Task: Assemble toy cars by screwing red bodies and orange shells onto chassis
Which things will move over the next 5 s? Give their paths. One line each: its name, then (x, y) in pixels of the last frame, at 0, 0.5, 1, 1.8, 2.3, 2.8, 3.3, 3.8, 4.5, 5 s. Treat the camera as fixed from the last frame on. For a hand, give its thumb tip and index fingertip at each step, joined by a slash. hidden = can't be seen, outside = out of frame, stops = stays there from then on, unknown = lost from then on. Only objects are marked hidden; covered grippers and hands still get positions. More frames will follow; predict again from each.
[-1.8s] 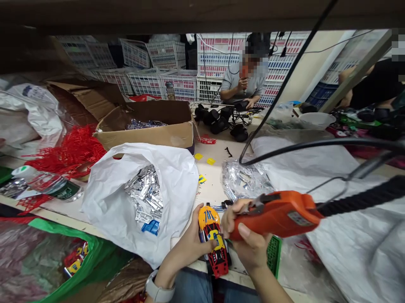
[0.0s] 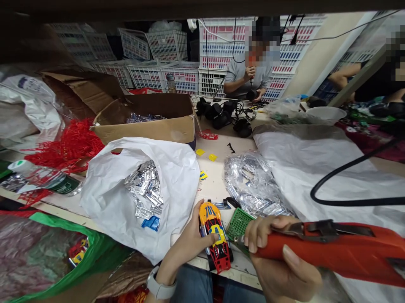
orange electric screwdriver: (332, 248) (325, 248) (321, 253) (323, 256) (319, 250) (329, 250) (323, 249) (327, 251) (329, 250) (310, 233)
left hand: (216, 235)/(201, 201) (219, 234)/(203, 202) (219, 233)/(202, 201) (219, 233)/(202, 200) (217, 233)/(203, 200) (212, 236)/(210, 211) (220, 242)/(224, 244) (222, 242)/(223, 243) (216, 239)/(225, 244) (210, 231)/(218, 225)
right hand: (286, 245)/(276, 227) (275, 242)/(268, 226) (277, 247)/(270, 230) (280, 248)/(271, 230) (278, 243)/(270, 227) (295, 247)/(282, 226) (293, 251)/(278, 228) (294, 253)/(283, 232) (291, 249)/(279, 229) (258, 231)/(252, 218)

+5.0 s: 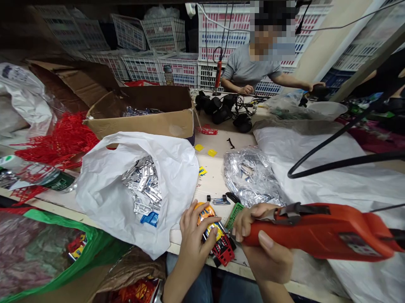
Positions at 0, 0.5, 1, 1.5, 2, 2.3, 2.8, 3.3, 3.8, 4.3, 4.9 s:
orange electric screwdriver: (316, 231) (283, 216) (307, 220) (301, 223) (299, 220) (336, 231) (337, 253) (332, 251) (331, 249) (328, 244) (284, 233)
left hand: (210, 226)/(218, 220) (211, 227)/(218, 220) (210, 226)/(218, 222) (210, 226)/(218, 221) (211, 226)/(218, 221) (211, 226)/(219, 222) (218, 245)/(218, 238) (215, 238)/(217, 239) (216, 240)/(218, 240) (211, 238)/(222, 237) (207, 223)/(217, 216)
right hand: (261, 228)/(255, 215) (242, 228)/(236, 213) (269, 219)/(269, 210) (264, 218)/(264, 210) (263, 216)/(263, 208) (282, 226)/(279, 214) (282, 253)/(269, 231) (284, 249)/(273, 230) (272, 248)/(261, 229) (268, 249)/(261, 229) (238, 241)/(233, 225)

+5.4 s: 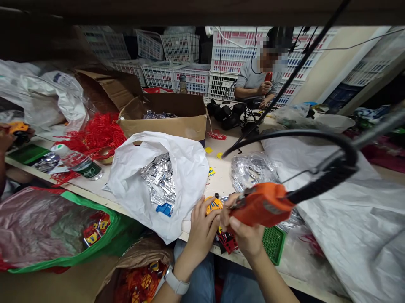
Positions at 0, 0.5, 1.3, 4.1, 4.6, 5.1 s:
orange electric screwdriver: (261, 206) (321, 169) stops
toy car with orange shell: (220, 225) (220, 224) (189, 254) hidden hidden hidden
left hand: (217, 217)/(225, 210) (179, 218)/(189, 216) (164, 281)/(174, 227) (221, 172)/(216, 160) (237, 170)/(223, 156) unknown

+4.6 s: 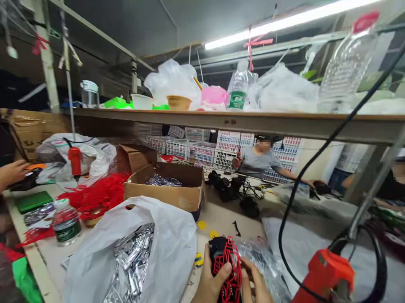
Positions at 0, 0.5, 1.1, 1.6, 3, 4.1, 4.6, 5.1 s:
black toy car with red cage body: (226, 269) (225, 270) (227, 279) (228, 282) (223, 276) (218, 271) (221, 276) (219, 271)

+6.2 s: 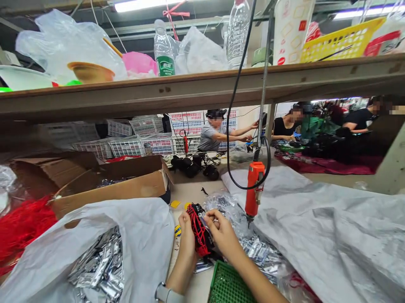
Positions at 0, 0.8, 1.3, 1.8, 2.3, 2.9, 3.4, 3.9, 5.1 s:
orange electric screwdriver: (254, 189) (254, 189) (254, 189) (254, 189) (254, 189) (254, 189) (254, 189) (243, 189) (296, 259)
black toy car with red cage body: hidden (194, 219) (194, 219) (191, 217) (191, 216) (195, 218) (194, 220) outside outside
silver and blue side panel: (209, 220) (208, 216) (209, 216) (203, 215) (206, 219) (210, 220) (201, 219) outside outside
right hand: (204, 214)/(203, 219) (207, 216)/(198, 209) (206, 217)/(200, 210) (203, 220)/(198, 214) (206, 222)/(202, 220) (208, 219)/(201, 213) (224, 216)/(213, 215) (247, 187)/(238, 192) (261, 262)/(263, 254)

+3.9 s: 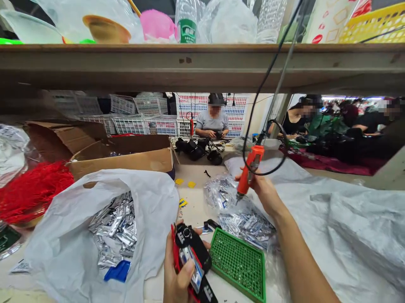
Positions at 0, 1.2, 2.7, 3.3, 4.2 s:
orange electric screwdriver: (250, 171) (290, 229) (297, 232) (302, 243) (270, 217)
black toy car with red cage body: (192, 263) (200, 269) (195, 269) stops
silver and blue side panel: (192, 267) (204, 272) (200, 266) (197, 264) (200, 268)
left hand: (189, 251)/(177, 222) (203, 252)/(182, 236) (196, 249)/(179, 238) (195, 246)/(173, 233) (198, 251)/(177, 235)
right hand: (255, 169)/(244, 174) (258, 230)/(261, 225) (262, 230)/(265, 225) (274, 226)/(276, 224) (234, 217)/(237, 216)

